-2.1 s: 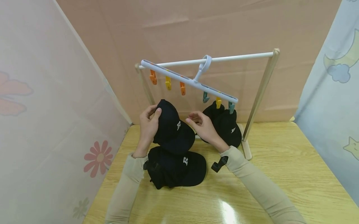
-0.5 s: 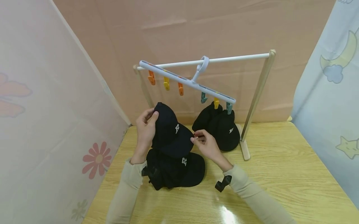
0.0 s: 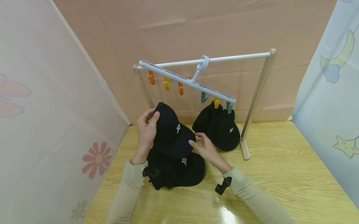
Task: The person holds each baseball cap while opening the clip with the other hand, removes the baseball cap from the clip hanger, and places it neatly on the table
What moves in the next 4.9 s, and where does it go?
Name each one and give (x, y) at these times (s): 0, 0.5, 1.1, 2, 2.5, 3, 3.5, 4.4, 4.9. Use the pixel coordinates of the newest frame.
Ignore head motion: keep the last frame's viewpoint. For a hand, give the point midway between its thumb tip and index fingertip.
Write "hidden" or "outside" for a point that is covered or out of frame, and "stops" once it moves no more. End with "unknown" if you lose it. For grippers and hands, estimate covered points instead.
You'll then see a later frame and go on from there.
navy baseball cap with white R logo: (172, 131) (174, 132) (176, 137) (182, 144) (184, 148) (187, 153) (187, 153) (190, 156) (191, 157)
left hand: (160, 110) (162, 113) (165, 120) (171, 128) (175, 132) (176, 138) (176, 139) (176, 142) (176, 144)
right hand: (195, 139) (196, 138) (199, 141) (204, 147) (204, 151) (207, 152) (208, 154) (212, 154) (213, 155)

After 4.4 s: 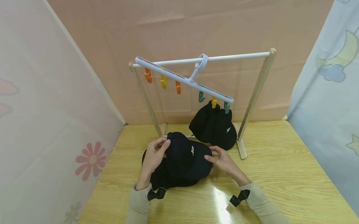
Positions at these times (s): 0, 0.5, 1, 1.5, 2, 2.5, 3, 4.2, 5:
navy baseball cap with white R logo: (187, 156) (188, 158) (189, 159) (189, 160) (188, 161) (187, 162) stops
left hand: (173, 143) (174, 145) (174, 148) (173, 150) (173, 152) (173, 154) (172, 157) (169, 156) (179, 141)
right hand: (210, 154) (210, 155) (211, 155) (212, 156) (211, 157) (210, 158) (210, 159) (213, 158) (212, 144)

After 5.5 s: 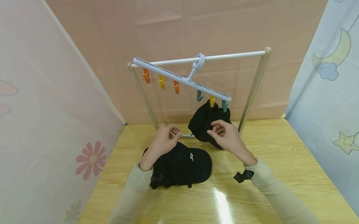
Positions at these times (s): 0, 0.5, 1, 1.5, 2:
left hand: (184, 134) (189, 128) (194, 122) (201, 116) (207, 110)
right hand: (213, 130) (216, 121) (217, 111) (216, 106) (214, 102)

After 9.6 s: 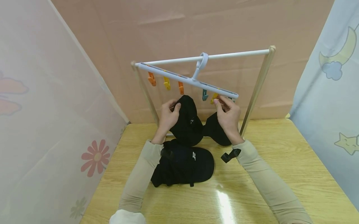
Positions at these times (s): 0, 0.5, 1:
left hand: (183, 102) (180, 102) (176, 100)
right hand: (219, 97) (217, 103) (213, 112)

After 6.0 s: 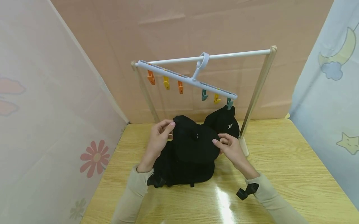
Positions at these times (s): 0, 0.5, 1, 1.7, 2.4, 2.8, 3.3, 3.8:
black baseball cap with small logo: (194, 141) (198, 144) (202, 150) (206, 155) (206, 158) (208, 160) stops
left hand: (178, 125) (182, 130) (187, 135) (191, 142) (192, 146) (193, 148) (197, 150) (197, 152)
right hand: (218, 140) (222, 142) (226, 147) (229, 151) (227, 155) (228, 157) (230, 158) (229, 159)

